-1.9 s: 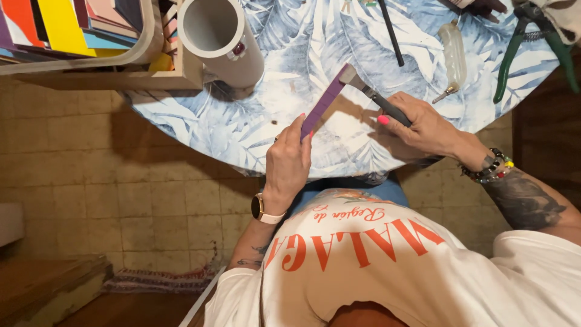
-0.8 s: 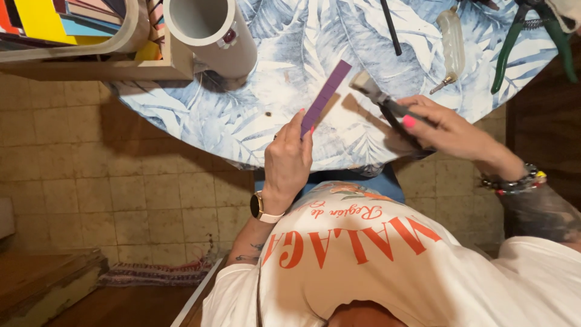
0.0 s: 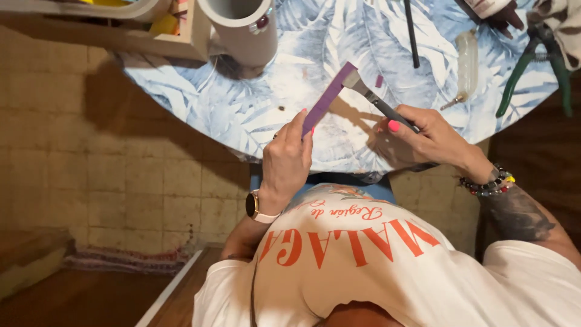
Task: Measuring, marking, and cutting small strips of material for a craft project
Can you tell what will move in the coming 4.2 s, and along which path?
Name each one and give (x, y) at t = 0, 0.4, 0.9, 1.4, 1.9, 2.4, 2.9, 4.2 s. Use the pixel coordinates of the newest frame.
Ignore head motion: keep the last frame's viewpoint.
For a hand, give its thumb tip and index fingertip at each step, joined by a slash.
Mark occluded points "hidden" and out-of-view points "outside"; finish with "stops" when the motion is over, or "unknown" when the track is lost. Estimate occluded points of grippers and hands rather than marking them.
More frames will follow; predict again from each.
black-handled pliers: (378, 103) (373, 100) (374, 97) (366, 96) (364, 100) (364, 99) (360, 103) (358, 103)
right hand: (387, 127)/(391, 133) (386, 120)/(393, 131) (385, 116)/(391, 127) (375, 111)/(380, 126) (377, 119)/(383, 127) (377, 119)/(384, 130) (369, 122)/(375, 132) (367, 119)/(374, 133)

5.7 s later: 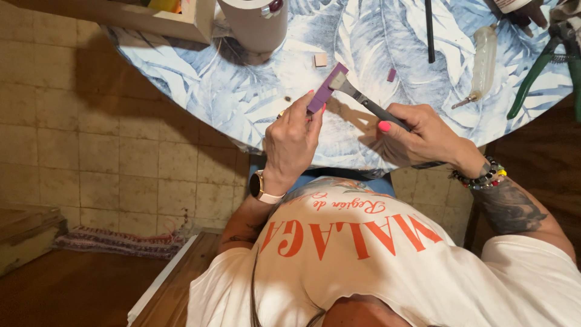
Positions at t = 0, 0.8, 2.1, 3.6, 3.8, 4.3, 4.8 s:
left hand: (319, 109)/(312, 95) (324, 101)/(316, 87) (323, 107)/(313, 94) (328, 103)/(320, 95) (329, 104)/(320, 93) (328, 105)/(319, 95) (325, 94)/(318, 83)
right hand: (381, 124)/(387, 134) (380, 126)/(387, 136) (384, 128)/(389, 134) (383, 128)/(385, 134) (381, 127)/(386, 134) (384, 132)/(390, 136) (377, 110)/(381, 134)

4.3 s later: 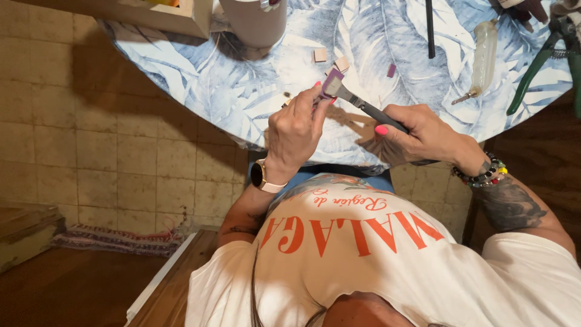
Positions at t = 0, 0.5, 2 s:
black-handled pliers: (365, 107) (359, 101) (464, 91)
left hand: (328, 100)/(319, 89) (324, 89)/(318, 78) (425, 70)/(419, 77)
right hand: (383, 127)/(390, 131) (376, 106)/(381, 129) (473, 120)/(446, 122)

